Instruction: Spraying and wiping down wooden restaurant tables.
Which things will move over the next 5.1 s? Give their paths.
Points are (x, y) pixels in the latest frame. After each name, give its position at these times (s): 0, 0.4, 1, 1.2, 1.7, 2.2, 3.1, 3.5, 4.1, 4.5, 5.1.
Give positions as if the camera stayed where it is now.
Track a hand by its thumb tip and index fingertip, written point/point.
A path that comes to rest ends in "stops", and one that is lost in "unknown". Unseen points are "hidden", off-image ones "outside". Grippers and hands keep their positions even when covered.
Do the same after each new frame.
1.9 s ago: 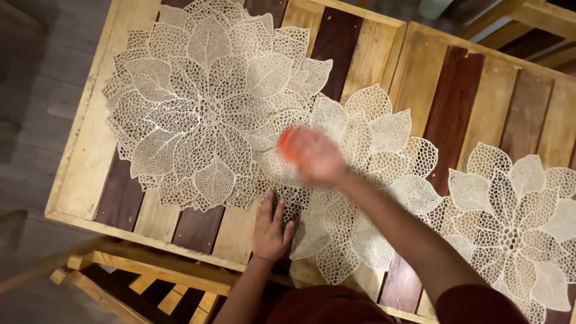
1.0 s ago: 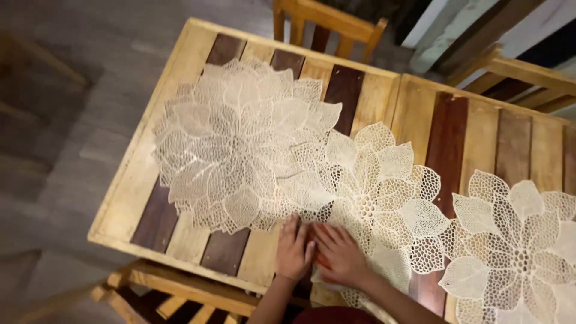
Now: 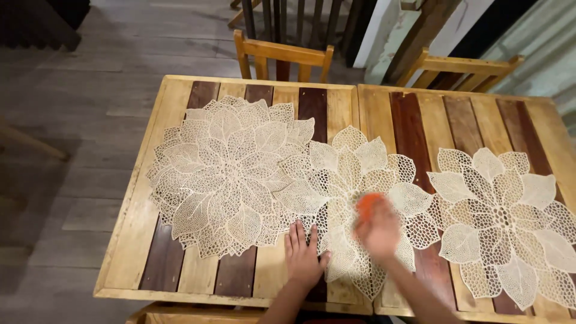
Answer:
orange cleaning cloth: (370, 210) (411, 223) (406, 197) (413, 181) (380, 201) (367, 246) (412, 181) (375, 202) (348, 191) (329, 205) (338, 170)
right hand: (369, 221)/(380, 203) (398, 239)/(400, 218) (396, 210)/(393, 197) (397, 189)/(407, 172) (381, 211)/(371, 201) (373, 248)/(361, 231) (397, 192)/(398, 179) (376, 220)/(366, 209) (355, 197)/(344, 195) (341, 213)/(332, 199) (343, 177)/(336, 167)

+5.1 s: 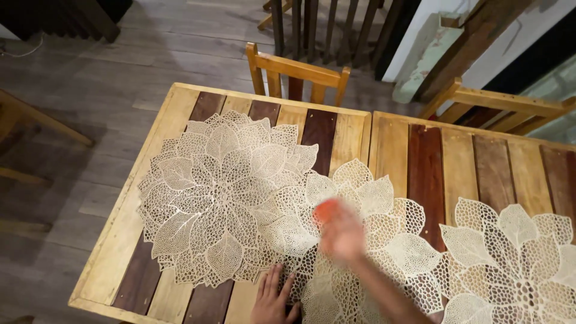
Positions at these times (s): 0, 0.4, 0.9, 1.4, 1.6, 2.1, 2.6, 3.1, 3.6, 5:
orange cleaning cloth: (328, 216) (349, 179) (334, 178) (309, 204) (335, 190) (376, 197) (331, 292) (341, 311) outside outside
cream flower-shaped lace placemat: (347, 244) (347, 244) (347, 244) (347, 244) (347, 244) (347, 244) (347, 244) (345, 244) (359, 240) (514, 290)
left hand: (299, 303)/(291, 273) (298, 303)/(290, 271) (298, 304)/(291, 273) (294, 298)/(287, 271) (294, 297)/(288, 270) (291, 299)/(286, 272) (290, 298)/(286, 273) (289, 289)/(276, 265) (361, 323)/(346, 287) (362, 304)/(365, 286)
right hand: (332, 225)/(325, 213) (333, 190)/(335, 178) (323, 190)/(316, 172) (314, 218)/(302, 199) (324, 201)/(327, 185) (360, 206)/(358, 192) (335, 311)/(326, 279) outside/(337, 291) outside/(360, 306) outside/(411, 317)

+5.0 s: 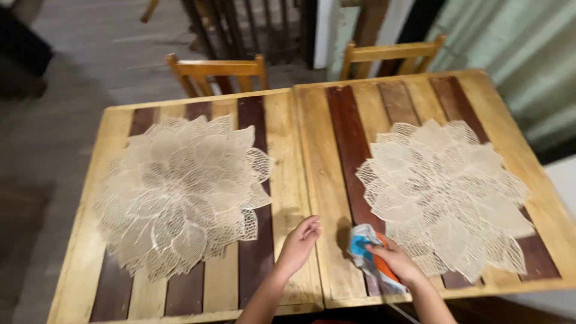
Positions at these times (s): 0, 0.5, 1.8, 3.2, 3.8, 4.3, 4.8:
orange cleaning cloth: (376, 258) (287, 220) (271, 214) (338, 202) (334, 192) (307, 208) (277, 250)
cream flower-shaped lace placemat: (175, 192) (172, 191) (180, 184) (287, 204) stops
left hand: (320, 233)/(319, 220) (238, 238)/(222, 222) (208, 234)/(207, 222) (251, 238)/(235, 222) (244, 234)/(231, 222) stops
right hand: (369, 246)/(366, 235) (275, 218)/(272, 207) (262, 202)/(258, 199) (325, 218)/(324, 204) (313, 214)/(308, 206) (299, 237)/(292, 238) (270, 259)/(261, 252)

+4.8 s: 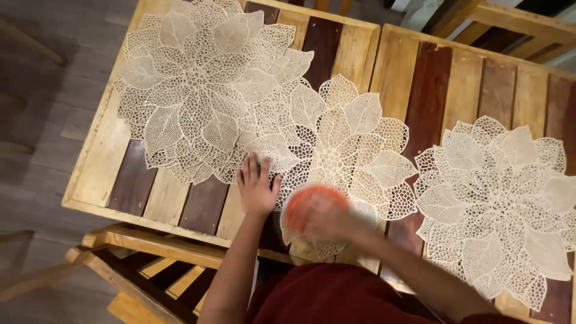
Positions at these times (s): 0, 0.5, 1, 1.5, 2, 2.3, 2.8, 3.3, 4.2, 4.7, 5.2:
orange cleaning cloth: (315, 210) (302, 216) (324, 168) (338, 135) (324, 111) (274, 140) (282, 159) (322, 123) (287, 119) (302, 151) (280, 144)
left hand: (278, 175)/(266, 157) (276, 174)/(266, 157) (277, 180)/(256, 157) (278, 182)/(256, 159) (274, 183)/(255, 159) (272, 181)/(255, 158) stops
right hand: (304, 216)/(297, 205) (299, 217)/(291, 202) (315, 167)/(313, 153) (330, 137)/(331, 130) (296, 122)/(300, 107) (270, 149)/(261, 136) (274, 162)/(267, 151) (302, 125)/(306, 110) (281, 130)/(274, 115) (299, 142)/(285, 130) (279, 154)/(264, 137)

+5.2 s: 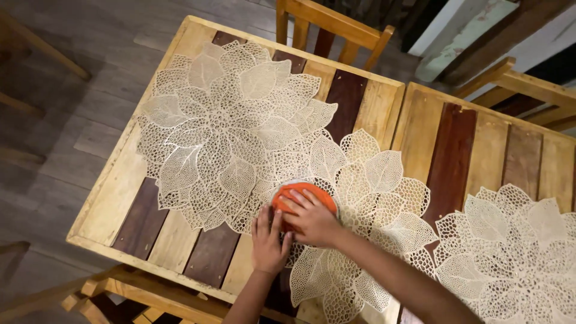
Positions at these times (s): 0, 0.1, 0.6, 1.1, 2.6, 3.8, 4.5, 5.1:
orange cleaning cloth: (304, 203) (317, 187) (328, 239) (375, 194) (357, 295) (418, 284) (363, 311) (325, 311)
cream flower-shaped lace placemat: (348, 219) (348, 219) (348, 219) (348, 219) (348, 219) (352, 241) (338, 240) (338, 240)
left hand: (291, 232)/(279, 209) (290, 232)/(279, 209) (290, 231)/(279, 210) (289, 233)/(279, 212) (289, 235)/(272, 213) (311, 304)/(306, 301) (318, 280)/(304, 250) (307, 282)/(293, 252)
right hand: (303, 214)/(289, 195) (316, 195)/(305, 178) (320, 246)/(314, 220) (359, 192)/(370, 178) (343, 303)/(338, 280) (418, 276)/(418, 259) (362, 315)/(360, 296) (323, 309)/(319, 290)

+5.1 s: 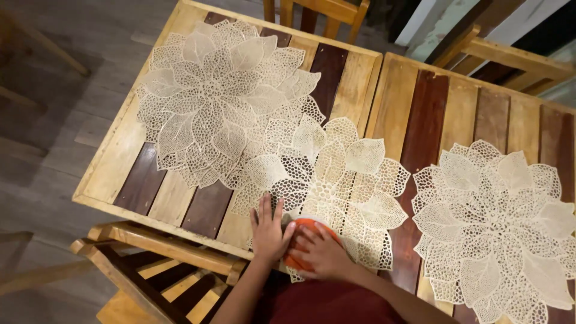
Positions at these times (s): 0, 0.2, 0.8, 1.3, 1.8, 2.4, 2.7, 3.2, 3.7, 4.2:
orange cleaning cloth: (311, 242) (336, 191) (323, 184) (297, 209) (295, 193) (298, 174) (282, 161) (268, 182) (264, 178) (297, 195)
right hand: (309, 240)/(304, 225) (331, 200)/(325, 183) (313, 196)/(311, 177) (289, 222)/(285, 199) (297, 200)/(291, 181) (293, 182)/(297, 162) (280, 158)/(279, 152) (266, 183)/(258, 175) (262, 177)/(252, 166) (301, 198)/(298, 177)

